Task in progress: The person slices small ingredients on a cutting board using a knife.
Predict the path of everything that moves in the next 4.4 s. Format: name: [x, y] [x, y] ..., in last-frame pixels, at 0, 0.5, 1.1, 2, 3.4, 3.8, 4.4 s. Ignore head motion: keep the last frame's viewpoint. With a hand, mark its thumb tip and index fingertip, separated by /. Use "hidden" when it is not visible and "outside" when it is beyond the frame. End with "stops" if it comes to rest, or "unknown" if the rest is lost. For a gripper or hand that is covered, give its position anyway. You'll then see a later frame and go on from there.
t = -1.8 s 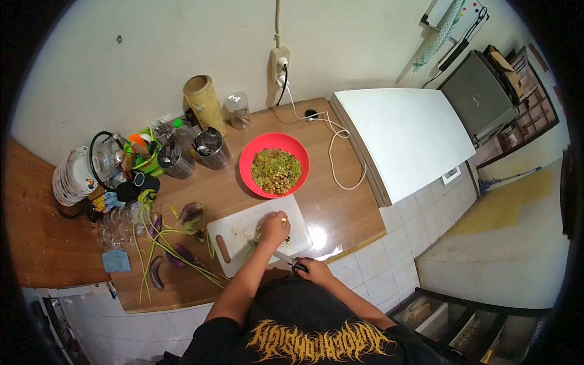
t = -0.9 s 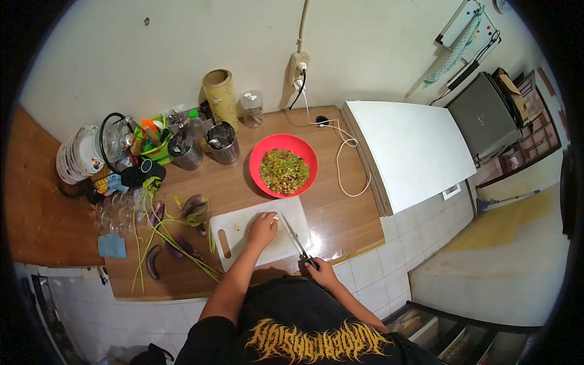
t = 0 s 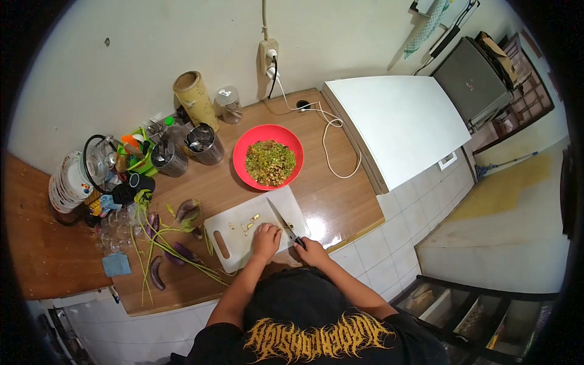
kitchen knife with black handle: [286, 225] [283, 225] [279, 222] [277, 221] stops
right hand: [295, 244]/[301, 244] [292, 245]/[299, 245] [289, 245]/[296, 242] [288, 242]/[293, 238] [287, 242]/[291, 238] stops

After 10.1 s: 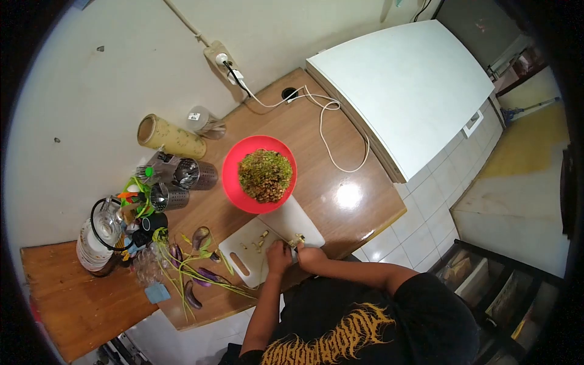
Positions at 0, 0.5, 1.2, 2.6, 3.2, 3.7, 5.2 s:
kitchen knife with black handle: [279, 235] [284, 239] [277, 243] [281, 248] [295, 261] [317, 255] [313, 237]
pile of diced eggplant: [297, 239] [297, 239] [297, 239] [297, 239] [297, 239] [297, 239] [311, 237]
left hand: [288, 247]/[286, 246] [278, 251]/[278, 245] [264, 274]/[263, 273] [284, 282]/[283, 274] [283, 276]/[282, 274] [302, 238]/[294, 229] [316, 243]/[309, 238]
right hand: [299, 254]/[302, 248] [294, 262]/[302, 256] [289, 266]/[299, 257] [292, 269]/[299, 258] [314, 275]/[313, 266] [331, 259]/[325, 251] [333, 235]/[322, 228]

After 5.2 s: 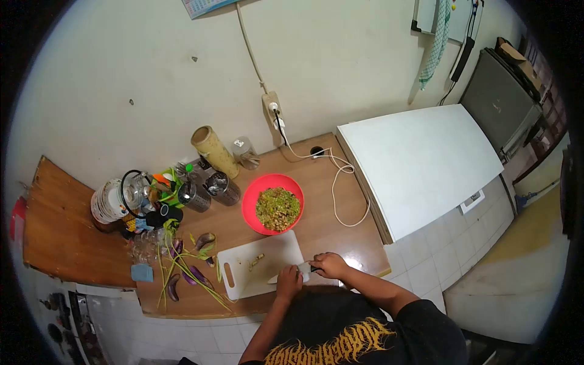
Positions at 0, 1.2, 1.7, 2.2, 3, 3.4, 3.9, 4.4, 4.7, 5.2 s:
kitchen knife with black handle: [300, 268] [304, 242] [292, 232] [285, 251] [299, 257] [284, 225] [334, 261] [344, 245] stops
pile of diced eggplant: [298, 271] [278, 224] hidden hidden hidden hidden hidden hidden hidden hidden
left hand: [301, 274]/[296, 268] [286, 240]/[278, 226] [288, 247]/[283, 243] [289, 260]/[286, 260] [293, 257]/[290, 254] [280, 227]/[276, 218] [284, 244]/[279, 238] [305, 238]/[302, 236] [293, 226]/[290, 223] [277, 271]/[274, 272]
right hand: [317, 272]/[310, 263] [313, 251]/[308, 258] [314, 252]/[315, 243] [309, 264]/[309, 253] [319, 270]/[319, 259] [299, 237]/[299, 228] [340, 268]/[342, 263] [348, 262]/[352, 267] stops

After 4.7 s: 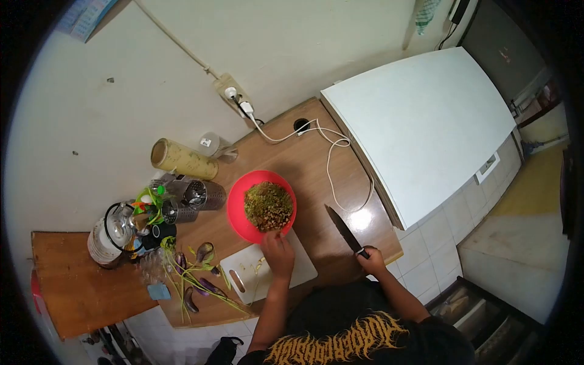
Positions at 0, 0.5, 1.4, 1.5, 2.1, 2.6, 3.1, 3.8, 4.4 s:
kitchen knife with black handle: [348, 234] [349, 235] [311, 267] [301, 273] [281, 269] [284, 272] [284, 272] [282, 266] [288, 267]
small eggplant strips: [259, 263] [259, 263] [283, 267] [287, 271] [283, 273] [289, 267] stops
left hand: [287, 237]/[282, 233] [281, 279]/[278, 279] [281, 273]/[281, 270] [286, 277]/[285, 274] [284, 276]/[280, 273] [285, 270]/[285, 268] [288, 270]/[288, 268] [285, 267]/[285, 265] [285, 268]/[282, 269]
right hand: [357, 256]/[361, 257] [355, 254]/[360, 259] [324, 283]/[328, 279] [314, 290]/[317, 283] [293, 287]/[303, 285] [293, 292]/[303, 290] [294, 293]/[304, 292] [293, 284]/[299, 282] [304, 281]/[309, 276]

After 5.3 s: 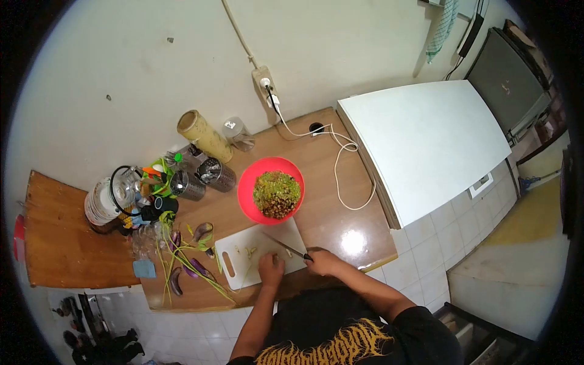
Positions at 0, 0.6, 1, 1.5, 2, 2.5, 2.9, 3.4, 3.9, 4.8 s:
kitchen knife with black handle: [289, 249] [286, 250] [281, 253] [277, 251] [275, 251] [273, 250] [273, 250] [272, 250] stops
small eggplant strips: [288, 253] [268, 257] [271, 261] [273, 263] hidden hidden hidden hidden hidden hidden
left hand: [281, 258]/[274, 254] [268, 262]/[264, 258] [269, 266]/[269, 264] stops
right hand: [307, 262]/[312, 262] [298, 267]/[305, 267] [284, 275]/[295, 276] [278, 272]/[288, 274] [276, 273]/[286, 275] [275, 271]/[285, 271] [275, 272]/[284, 271] stops

